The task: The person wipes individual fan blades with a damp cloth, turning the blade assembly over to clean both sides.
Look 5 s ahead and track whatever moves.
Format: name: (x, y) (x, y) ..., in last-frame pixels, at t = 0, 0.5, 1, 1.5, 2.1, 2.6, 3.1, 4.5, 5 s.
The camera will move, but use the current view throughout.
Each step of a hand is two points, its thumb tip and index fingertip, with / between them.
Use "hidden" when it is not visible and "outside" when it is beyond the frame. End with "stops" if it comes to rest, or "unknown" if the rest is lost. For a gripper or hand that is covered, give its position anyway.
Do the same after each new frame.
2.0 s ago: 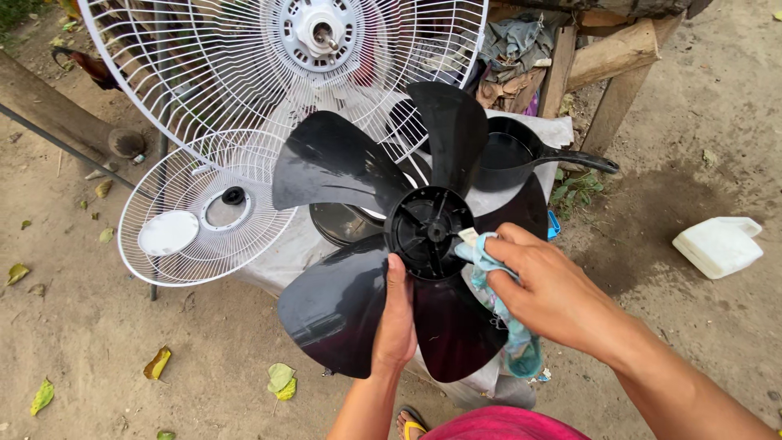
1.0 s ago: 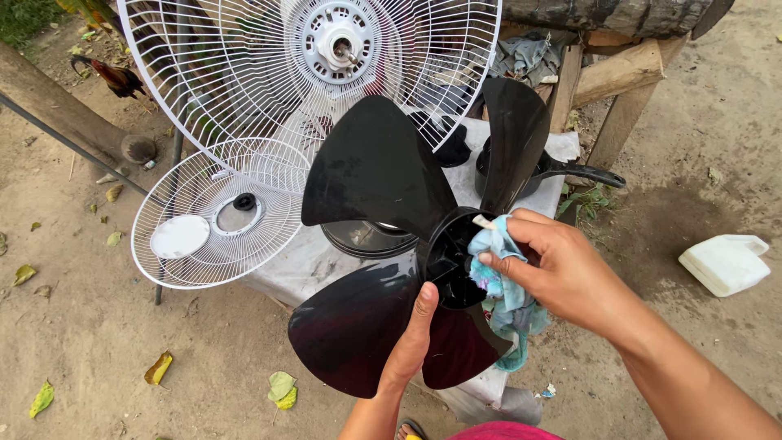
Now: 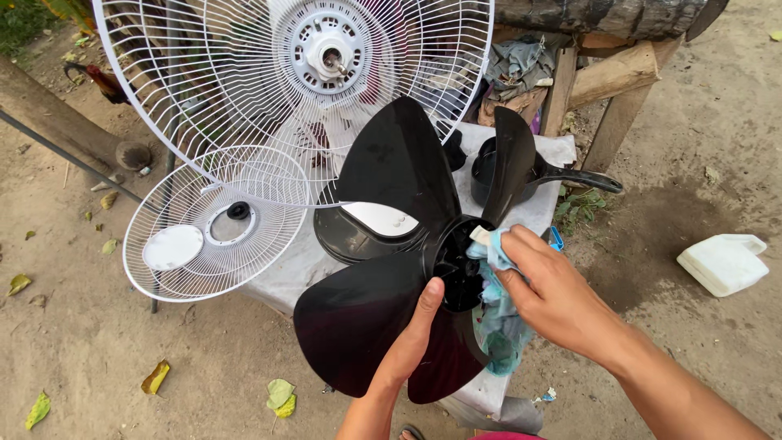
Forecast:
black five-blade fan propeller: (462, 263) (434, 255) (438, 259) (453, 268) (446, 264) (447, 265) (445, 273) (432, 276) (424, 294)
light blue cloth: (499, 299) (500, 314) (477, 319) (471, 322) (474, 331) (499, 329) (530, 309) (575, 298) (580, 250)
left hand: (431, 283)/(443, 272) (427, 264)/(430, 268) (448, 297)/(447, 281) (448, 310)/(448, 301) (448, 305)/(448, 297) (445, 293)/(457, 295) (421, 295)/(441, 298) (414, 312)/(435, 272) (412, 321)/(424, 285)
right hand: (495, 272)/(494, 262) (508, 269)/(510, 260) (465, 282)/(454, 274) (465, 293)/(460, 286) (469, 295)/(464, 280) (487, 272)/(467, 258) (539, 248)/(528, 238) (595, 262)/(585, 247) (626, 226)/(626, 209)

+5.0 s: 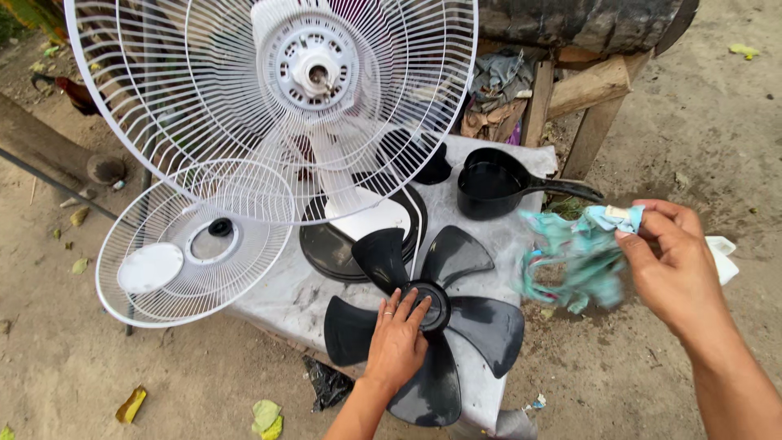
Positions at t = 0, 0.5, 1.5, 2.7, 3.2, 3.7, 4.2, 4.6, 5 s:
light blue cloth: (577, 257) (533, 142) (463, 198) (463, 201) (464, 169) (468, 184) (467, 221) (473, 163) (482, 170)
left hand: (415, 336)/(425, 298) (509, 210)/(495, 191) (457, 215)/(452, 220) (448, 196)/(458, 207) (450, 178)/(466, 185) (453, 180)/(461, 188) (461, 213)/(451, 205) (474, 182)/(465, 190) (498, 166)/(488, 168)
right hand: (619, 231)/(618, 215) (579, 65)/(573, 44) (477, 214)/(471, 215) (479, 210)/(460, 200) (467, 131)/(462, 121) (462, 143)/(472, 150) (472, 205)/(469, 206) (492, 130)/(486, 126) (486, 154)/(478, 178)

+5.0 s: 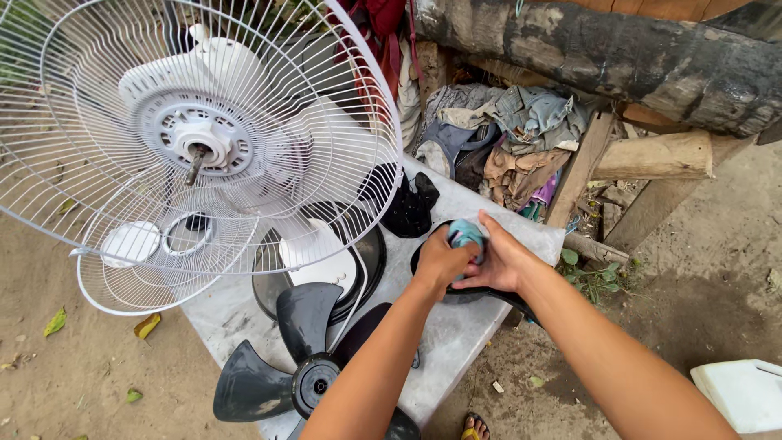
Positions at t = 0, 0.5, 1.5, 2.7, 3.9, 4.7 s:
light blue cloth: (464, 240) (450, 257) (453, 238) (438, 249) hidden (461, 253)
left hand: (476, 248)/(468, 242) (438, 229)/(437, 239) (426, 227)/(433, 225) (478, 220)/(490, 238) (466, 250)/(462, 247) (470, 214)/(484, 222)
right hand: (478, 218)/(466, 240) (442, 220)/(441, 227) (467, 200)/(455, 213) (412, 244)/(422, 252) (415, 285)/(412, 276) (436, 320)/(441, 304)

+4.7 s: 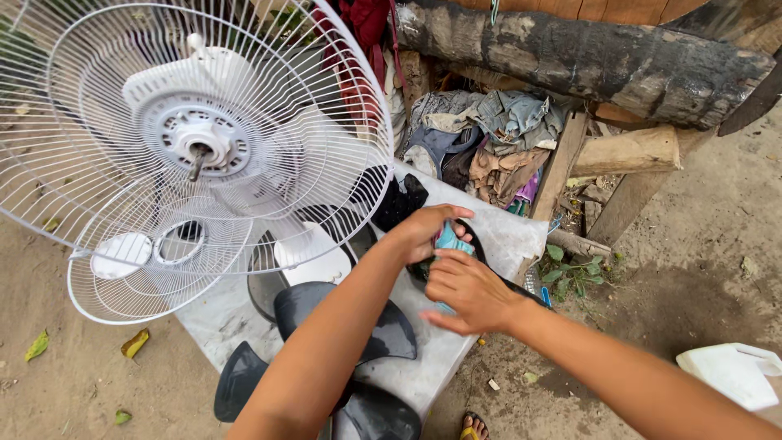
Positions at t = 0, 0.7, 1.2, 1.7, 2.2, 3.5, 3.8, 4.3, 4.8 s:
light blue cloth: (450, 247) (530, 376) outside outside outside outside outside outside outside
left hand: (457, 211)/(471, 219) (487, 382)/(490, 355) outside/(420, 391) (364, 439)/outside outside outside outside/(454, 432) outside outside
right hand: (428, 309)/(433, 293) (552, 362)/(560, 360) (607, 424)/(594, 420) outside outside outside outside outside outside

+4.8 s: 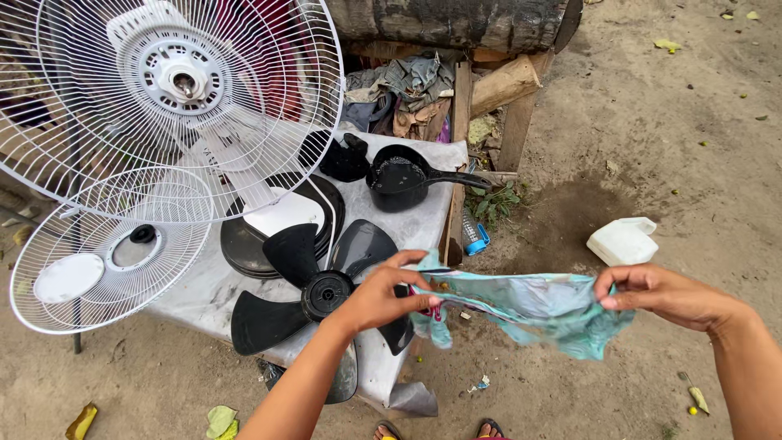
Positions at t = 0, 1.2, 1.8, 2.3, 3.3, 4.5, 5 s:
black five-blade fan propeller: (328, 296) (328, 296) (328, 296) (338, 299) (325, 297) (360, 297) (368, 287)
light blue cloth: (532, 306) (463, 300) (442, 299) (379, 275) (355, 301) (302, 212) (327, 179)
left hand: (432, 306)/(429, 297) (416, 273)/(437, 272) (416, 295)/(434, 291) (384, 317)/(333, 278) (356, 318)/(307, 276) (294, 254)/(320, 244) (312, 241)/(334, 234)
right hand: (607, 304)/(602, 301) (489, 278)/(469, 284) (455, 291)/(447, 273) (373, 279)/(375, 256) (380, 322)/(351, 306) (307, 232)/(298, 201) (324, 191)/(326, 164)

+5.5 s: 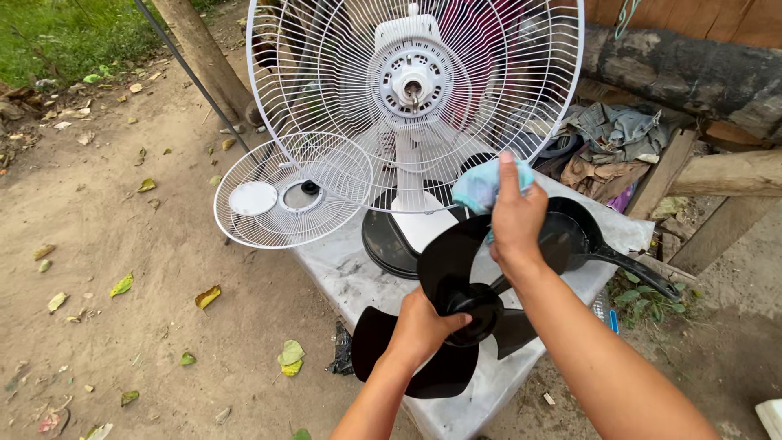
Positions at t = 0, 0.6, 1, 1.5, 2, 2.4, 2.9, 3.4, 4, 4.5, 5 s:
black five-blade fan propeller: (472, 312) (462, 314) (464, 309) (463, 313) (457, 311) (453, 322) (437, 310) (441, 316) (449, 305) (421, 299) (396, 274)
light blue cloth: (486, 186) (485, 287) (508, 268) (530, 204) (517, 209) (507, 204) (469, 272) (475, 280) (501, 286) (523, 258) (454, 294)
left hand: (470, 319)/(455, 288) (464, 320)/(458, 288) (461, 322)/(451, 293) (460, 326)/(448, 305) (455, 321)/(442, 297) (428, 294)/(431, 294) (389, 291)/(402, 288) (395, 292)/(405, 288) (400, 293)/(402, 283) (361, 293)/(378, 284) (334, 281)/(352, 271)
right hand: (509, 156)/(495, 178) (477, 306)/(472, 282) (496, 283)/(488, 254) (536, 207)/(542, 192) (515, 212)/(518, 200) (508, 207)/(516, 191) (462, 295)/(460, 269) (469, 273)/(475, 270) (537, 259)/(517, 263) (529, 231)/(529, 251) (453, 329)/(447, 285)

